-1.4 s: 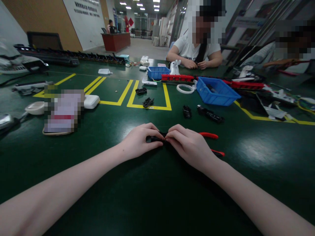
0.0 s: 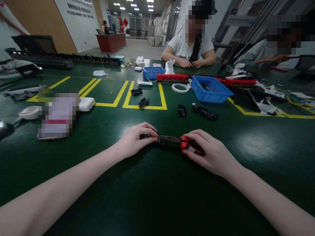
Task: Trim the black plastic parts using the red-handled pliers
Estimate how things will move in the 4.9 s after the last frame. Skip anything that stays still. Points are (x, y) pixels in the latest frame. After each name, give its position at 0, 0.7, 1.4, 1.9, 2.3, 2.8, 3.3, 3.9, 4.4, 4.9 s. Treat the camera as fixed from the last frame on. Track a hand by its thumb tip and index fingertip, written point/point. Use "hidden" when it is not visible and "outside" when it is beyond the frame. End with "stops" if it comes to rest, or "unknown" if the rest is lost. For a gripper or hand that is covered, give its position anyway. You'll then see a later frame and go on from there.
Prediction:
left hand: (156, 138)/(159, 139) (158, 146)/(161, 134) (154, 144)/(162, 131) (156, 145)/(160, 140) (157, 146)/(159, 142) stops

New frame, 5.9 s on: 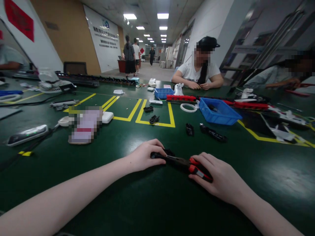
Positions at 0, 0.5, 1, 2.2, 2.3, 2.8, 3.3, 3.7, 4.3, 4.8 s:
red-handled pliers: (191, 165) (192, 163) (190, 162) (191, 160) (190, 159) (183, 147) (185, 153) (186, 152) (186, 154) (186, 155)
black plastic part: (162, 155) (162, 154) (163, 153) (161, 152) (162, 151) (158, 143) (158, 146) (159, 147) (159, 150) (160, 151)
left hand: (165, 162)/(168, 157) (166, 162)/(168, 158) (167, 161)/(167, 156) (166, 158)/(165, 155) (166, 157)/(165, 155) (161, 148)/(160, 146) (161, 152)/(161, 149) (162, 154)/(164, 151) (161, 155)/(164, 154) (161, 155)/(164, 154)
right hand: (192, 173)/(191, 160) (196, 171)/(193, 161) (193, 169)/(191, 159) (193, 169)/(190, 159) (192, 168)/(190, 158) (184, 156)/(182, 148) (187, 160)/(185, 151) (188, 161)/(186, 150) stops

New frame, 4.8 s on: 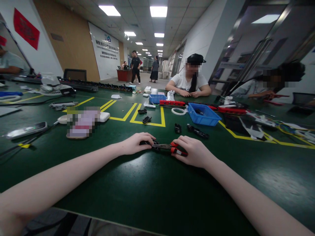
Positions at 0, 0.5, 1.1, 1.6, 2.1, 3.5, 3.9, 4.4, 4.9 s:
black plastic part: (150, 144) (150, 144) (150, 145) (151, 149) (151, 149) stops
left hand: (151, 147)/(153, 147) (151, 148)/(153, 147) (151, 149)/(153, 148) (153, 155)/(155, 153) (154, 156)/(155, 154) stops
right hand: (174, 154)/(172, 145) (176, 147)/(172, 138) (170, 152)/(173, 145) (173, 149)/(173, 144) (174, 147)/(173, 146) (175, 148)/(173, 146) (176, 146)/(174, 145) (176, 145)/(174, 145) (177, 144)/(175, 144)

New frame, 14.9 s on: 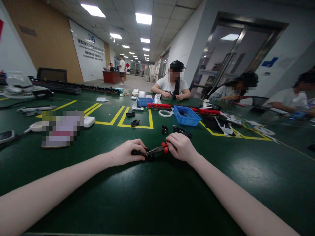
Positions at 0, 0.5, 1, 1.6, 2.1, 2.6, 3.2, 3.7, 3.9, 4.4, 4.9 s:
right hand: (168, 143)/(166, 143) (168, 143)/(167, 143) (167, 142)/(166, 141) (168, 142)/(166, 140) (163, 151)/(163, 139) (168, 145)/(166, 142) (168, 148)/(166, 142) stops

